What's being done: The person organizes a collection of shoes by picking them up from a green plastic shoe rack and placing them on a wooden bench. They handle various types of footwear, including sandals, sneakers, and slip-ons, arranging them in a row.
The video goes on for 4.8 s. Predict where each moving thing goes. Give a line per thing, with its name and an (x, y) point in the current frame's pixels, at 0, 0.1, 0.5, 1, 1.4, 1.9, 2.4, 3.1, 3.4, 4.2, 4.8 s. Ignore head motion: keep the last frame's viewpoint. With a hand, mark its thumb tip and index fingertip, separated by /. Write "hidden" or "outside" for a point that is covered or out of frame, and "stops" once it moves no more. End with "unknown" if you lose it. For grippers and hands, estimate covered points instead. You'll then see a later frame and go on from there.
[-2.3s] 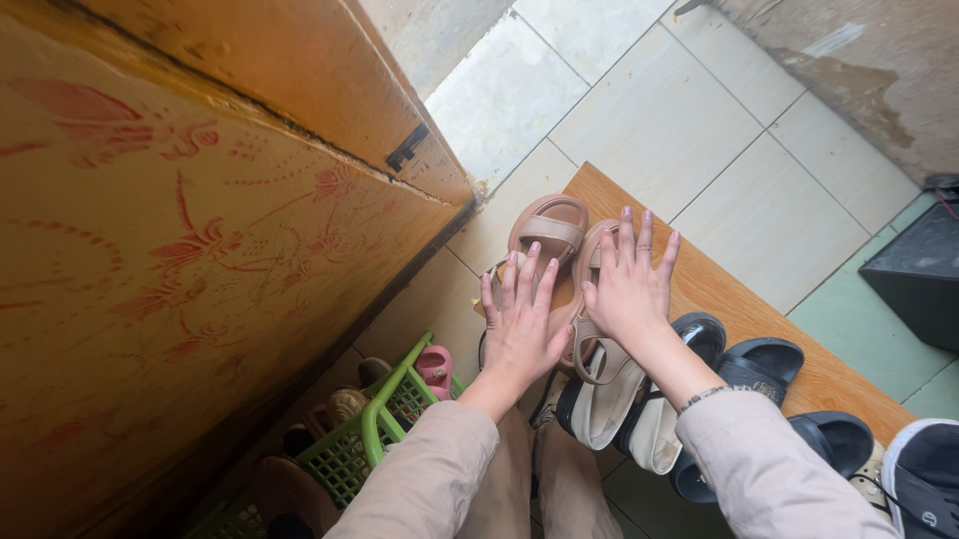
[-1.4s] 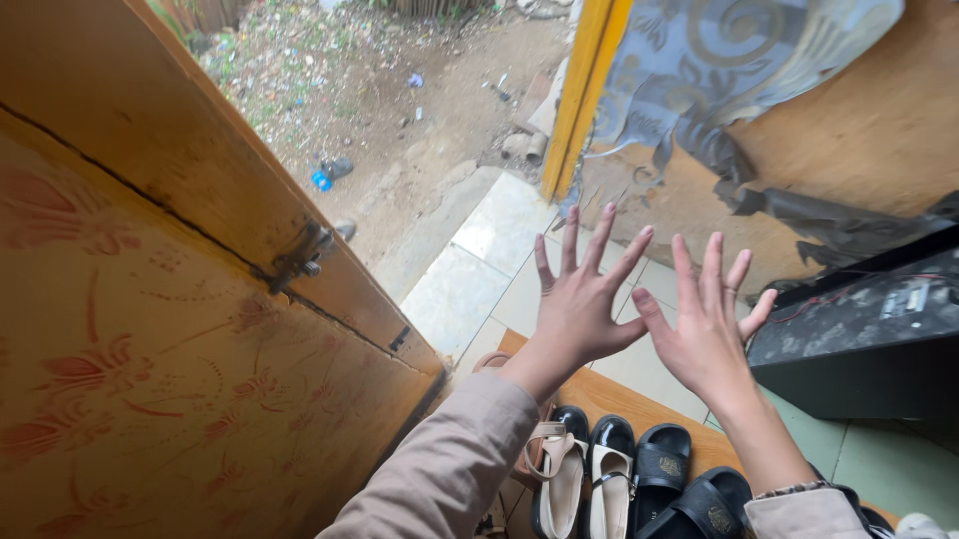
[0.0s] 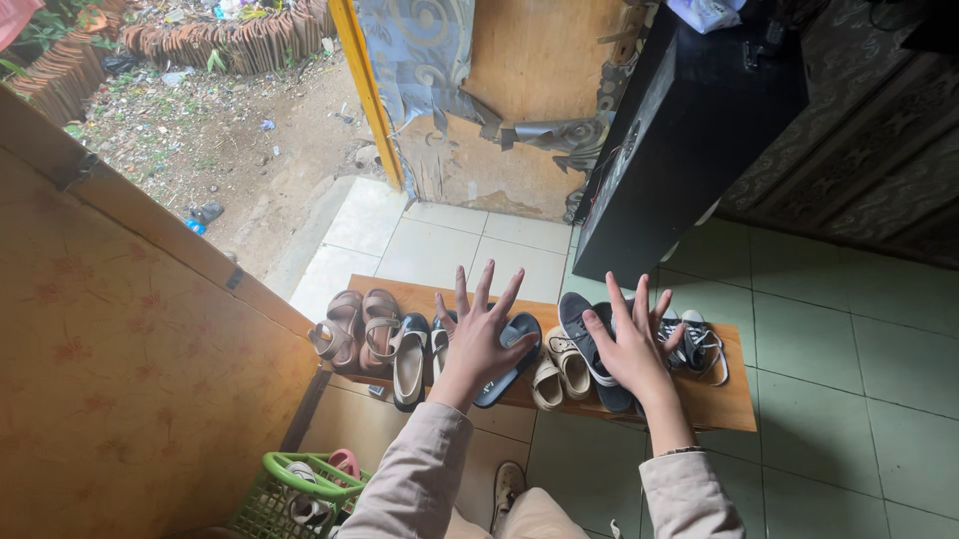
left hand: (536, 342)/(522, 270) (538, 351)/(524, 278) (514, 420)/(495, 340) (553, 511)/(543, 418) outside/(631, 492) outside outside outside outside outside outside
right hand: (584, 314)/(610, 274) (577, 326)/(604, 284) (516, 391)/(549, 340) (557, 484)/(607, 425) outside/(703, 488) outside outside outside outside outside outside

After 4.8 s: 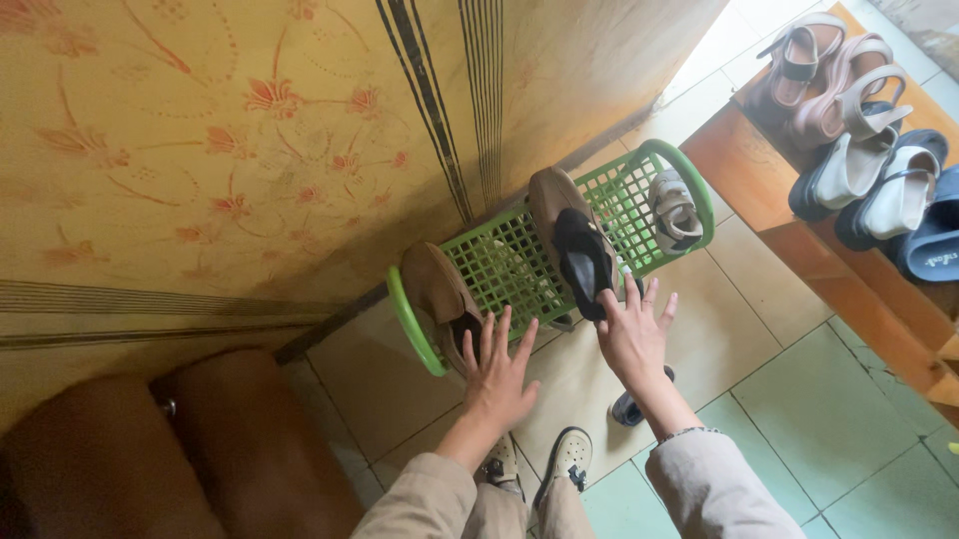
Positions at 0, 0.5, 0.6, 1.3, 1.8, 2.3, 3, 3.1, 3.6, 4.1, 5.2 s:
black ballet flat: (583, 262) (609, 298) (630, 297) hidden hidden hidden outside outside outside outside outside
right hand: (595, 324)/(602, 297) (625, 372)/(632, 348) (645, 386)/(656, 361) unknown

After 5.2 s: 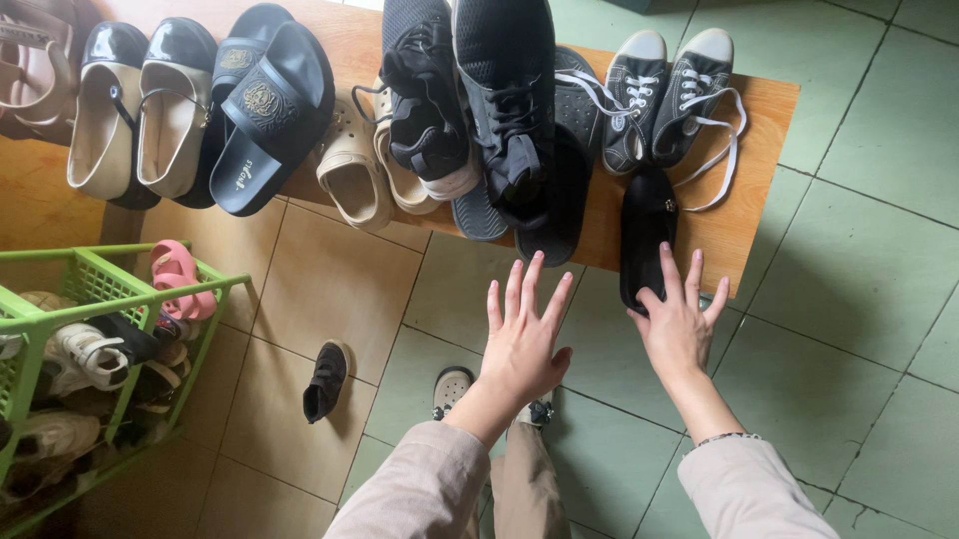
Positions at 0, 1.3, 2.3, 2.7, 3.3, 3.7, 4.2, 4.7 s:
black ballet flat: (647, 237) (640, 213) (640, 220) (665, 231) (665, 231) (665, 231) (665, 231) hidden
left hand: (565, 356)/(567, 273) (503, 343)/(490, 266) (514, 331)/(501, 255) (512, 334)/(501, 258) (515, 335)/(504, 258) (492, 340)/(466, 247) unknown
right hand: (631, 316)/(642, 308) (595, 301)/(606, 254) (592, 309)/(607, 269) (596, 310)/(607, 274) (584, 302)/(597, 263) (540, 254)/(556, 194) unknown

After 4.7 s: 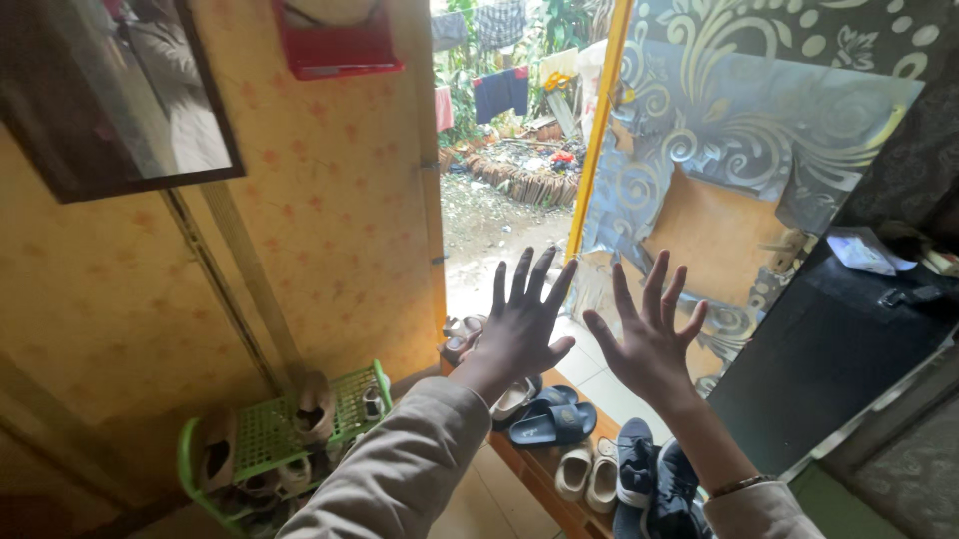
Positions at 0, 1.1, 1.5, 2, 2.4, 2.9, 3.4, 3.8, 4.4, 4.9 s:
brown slip-on shoe: (313, 407) (313, 407) (313, 407) (313, 407) (313, 407) (313, 407) (333, 366) (326, 348) (410, 344) (460, 364)
left hand: (572, 343)/(571, 259) (228, 440)/(191, 365) (261, 449)/(233, 391) (260, 425)/(243, 378) (277, 387)/(273, 348) (281, 390)/(282, 356) (281, 388)/(283, 354) (301, 365)/(305, 328) (370, 379)/(383, 336) (423, 397)/(442, 349)
right hand: (589, 319)/(618, 267) (297, 384)/(320, 333) (332, 396)/(349, 356) (323, 405)/(335, 369) (310, 391)/(320, 361) (338, 407)/(342, 384) (334, 395)/(333, 390) (323, 375)/(326, 363) (396, 382)/(405, 368) (449, 405)/(457, 388)

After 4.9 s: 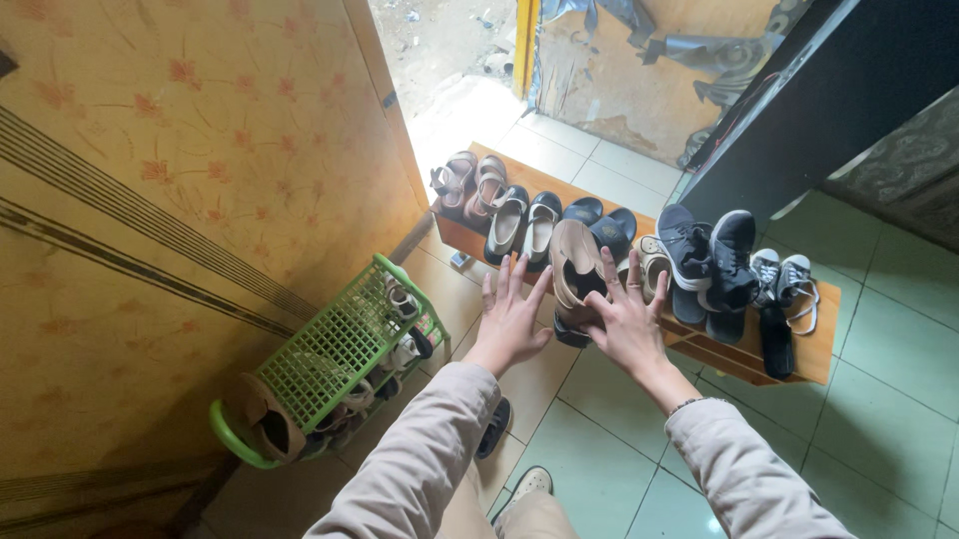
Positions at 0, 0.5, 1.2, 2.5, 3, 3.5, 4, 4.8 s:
brown slip-on shoe: (577, 274) (568, 234) (553, 211) stops
left hand: (548, 335)/(548, 266) (556, 282)/(562, 215) (528, 233)/(535, 177) (522, 220)/(514, 178) (518, 225)/(511, 183) (536, 173)/(526, 126) (535, 163)/(524, 94) (603, 266)/(584, 179)
right hand: (584, 330)/(588, 307) (570, 283)/(578, 262) (552, 243)/(561, 226) (546, 249)/(547, 239) (550, 253)/(549, 243) (556, 173)/(570, 160) (550, 170)/(586, 133) (591, 280)/(647, 199)

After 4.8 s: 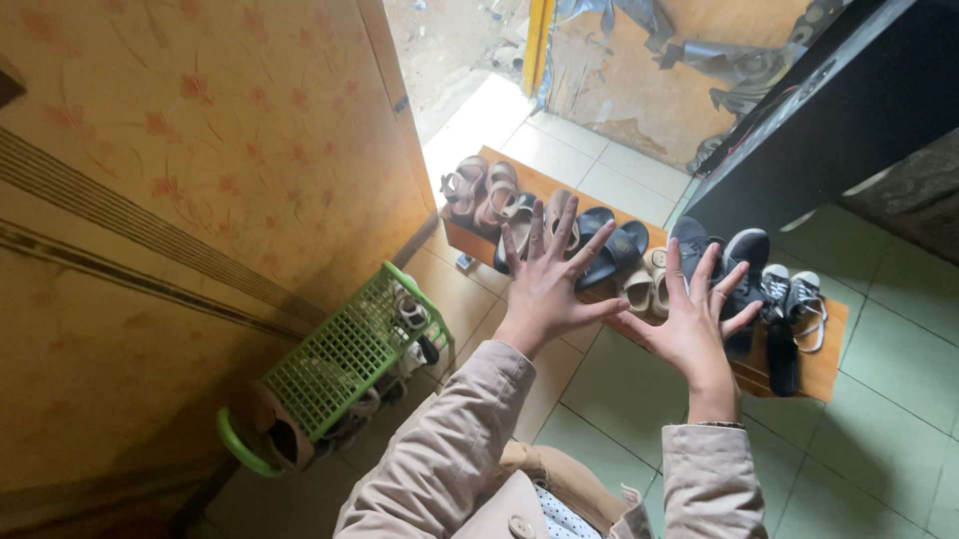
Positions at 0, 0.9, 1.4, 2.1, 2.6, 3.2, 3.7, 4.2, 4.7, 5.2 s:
brown slip-on shoe: (277, 425) (277, 425) (277, 425) (277, 425) (277, 425) (277, 425) (314, 445) (323, 462) (323, 434) (366, 473)
left hand: (628, 310)/(613, 222) (581, 466)/(532, 395) (432, 522)/(370, 466) (333, 538)/(281, 493) (350, 529)/(319, 492) (356, 509)/(342, 489) (355, 499)/(350, 497) (337, 510)/(328, 503) (315, 526)/(312, 518) outside
right hand: (611, 319)/(672, 241) (587, 460)/(613, 355) (429, 531)/(439, 417) outside/(318, 471) outside/(332, 479) (353, 533)/(345, 474) (363, 525)/(359, 471) (344, 523)/(348, 463) outside/(372, 465) outside/(394, 518)

